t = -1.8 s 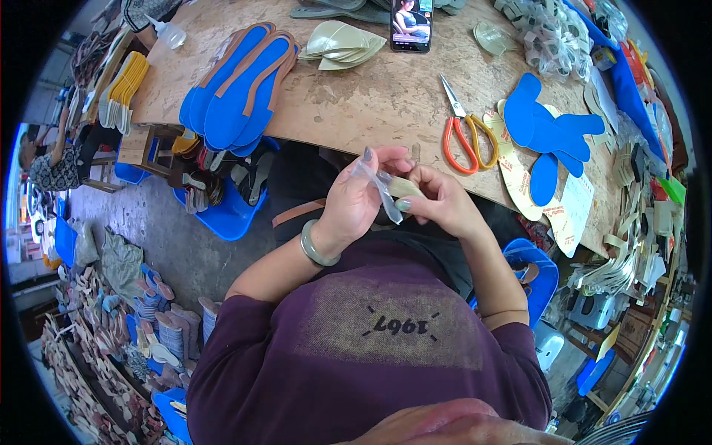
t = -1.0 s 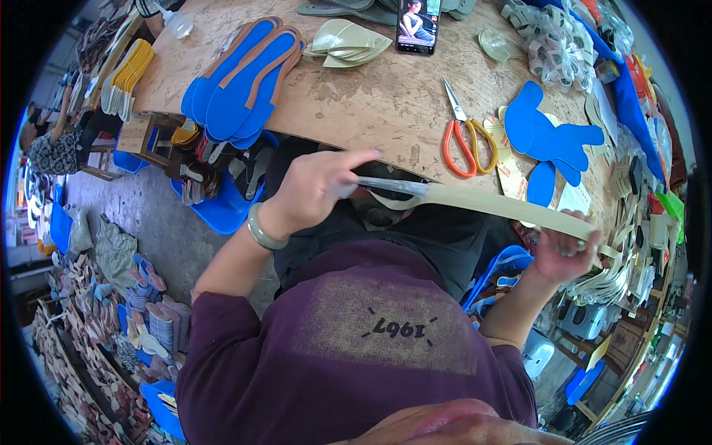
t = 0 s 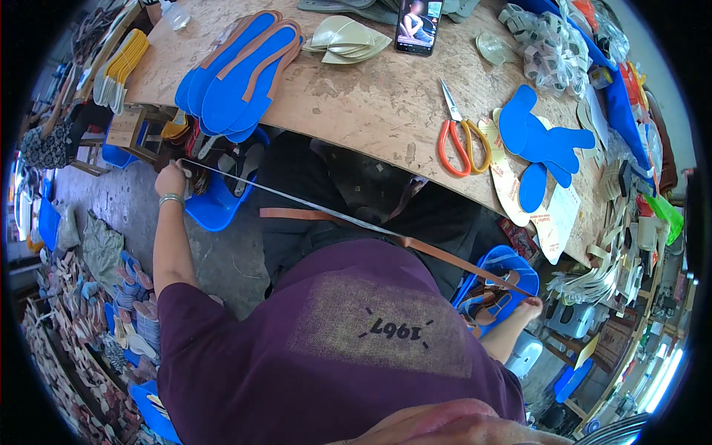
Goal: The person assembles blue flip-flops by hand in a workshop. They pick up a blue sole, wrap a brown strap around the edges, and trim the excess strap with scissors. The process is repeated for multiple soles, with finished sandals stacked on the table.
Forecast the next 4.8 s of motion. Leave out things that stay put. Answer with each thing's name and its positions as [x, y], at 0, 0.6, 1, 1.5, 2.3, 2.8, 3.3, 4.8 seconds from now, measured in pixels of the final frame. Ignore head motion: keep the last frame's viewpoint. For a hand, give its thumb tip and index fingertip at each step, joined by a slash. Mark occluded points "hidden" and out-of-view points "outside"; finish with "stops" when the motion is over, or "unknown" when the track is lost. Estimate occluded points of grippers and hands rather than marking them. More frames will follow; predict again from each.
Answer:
brown strap with beige adhesive back: [409, 243] [368, 229] [378, 224] [377, 214] [378, 210] [382, 211] [382, 220] [424, 222]
clear plastic backing film: [284, 195] [291, 194] [376, 211] hidden hidden hidden [355, 206] [416, 201]
left hand: [181, 160]/[176, 172] [226, 166]/[226, 172] [367, 214]/[382, 194] [370, 219]/[366, 211] [373, 191]/[377, 221] [371, 173]/[382, 183] [341, 166]/[347, 187] [394, 206]/[401, 202]
right hand: [542, 295]/[540, 298] [451, 238]/[454, 228] [396, 223]/[390, 220] [402, 224]/[400, 219] [398, 206]/[396, 201] [394, 204]/[395, 199] [436, 234]/[437, 231] [452, 256]/[447, 248]

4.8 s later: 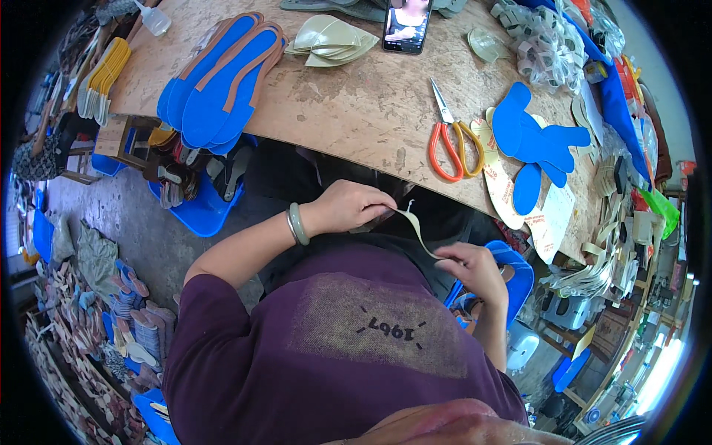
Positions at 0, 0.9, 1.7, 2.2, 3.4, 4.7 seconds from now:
brown strap with beige adhesive back: [416, 226] [369, 212] [367, 209] [388, 241] [386, 177] [372, 206]
clear plastic backing film: [407, 207] hidden hidden hidden [364, 168] hidden
left hand: [384, 213]/[391, 208] [363, 195]/[374, 202] [359, 192]/[362, 197] [332, 179]/[333, 174] [364, 142]/[381, 142] [369, 194]/[363, 191]
right hand: [445, 261]/[440, 253] [375, 219]/[364, 224] [371, 218]/[357, 216] [436, 261]/[414, 259] [396, 193]/[377, 178] [371, 209]/[363, 220]

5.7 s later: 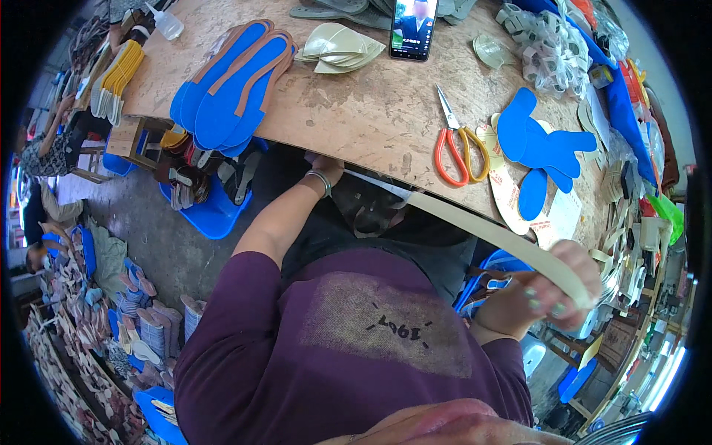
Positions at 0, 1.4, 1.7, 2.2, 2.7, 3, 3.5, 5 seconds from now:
brown strap with beige adhesive back: [467, 220] [394, 193] [396, 213] [392, 203] [368, 202] [369, 205] [360, 229] [496, 188]
clear plastic backing film: [376, 182] hidden [353, 188] [366, 183] [368, 197] [363, 198] [335, 212] hidden
left hand: [342, 154]/[341, 145] [345, 194]/[348, 199] [320, 169]/[330, 163] [346, 174]/[353, 173] [364, 203]/[373, 190] [357, 196]/[359, 191] [336, 179]/[339, 179] [337, 221]/[351, 202]
right hand: [582, 321]/[552, 313] [603, 229]/[578, 239] [576, 275]/[556, 283] [376, 238]/[371, 213] [377, 206]/[362, 203] [377, 210]/[362, 203] [369, 231]/[356, 234] [483, 220]/[459, 150]

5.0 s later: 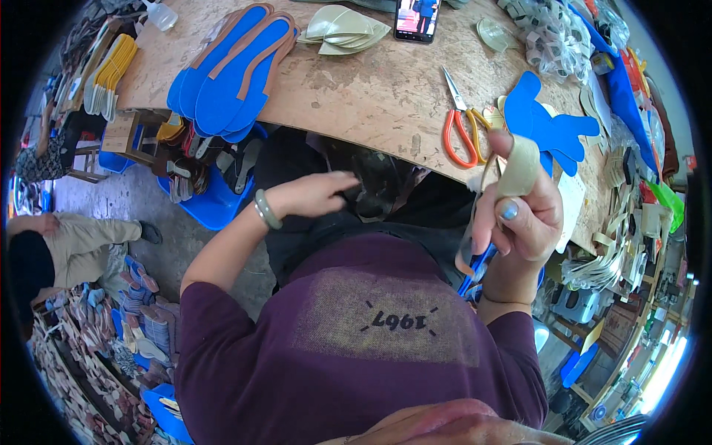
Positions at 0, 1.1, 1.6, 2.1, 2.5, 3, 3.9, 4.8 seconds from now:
brown strap with beige adhesive back: [518, 167] [367, 141] [380, 120] [381, 80] [391, 93] [393, 140] [383, 167] [333, 160]
clear plastic backing film: hidden hidden [398, 161] [400, 115] [400, 129] [372, 72] [295, 18] [267, 109]
left hand: [346, 204]/[359, 185] [286, 29]/[323, 15] outside/[341, 7] [405, 127]/[403, 107] [393, 123]/[395, 117] [359, 43]/[359, 45] outside [293, 33]/[286, 28]
right hand: [506, 198]/[481, 129] [445, 270]/[438, 235] [407, 162]/[390, 156] [410, 123]/[391, 113] [402, 137]/[383, 127] [401, 162]/[381, 147] [414, 220]/[406, 219] [334, 112]/[328, 100]

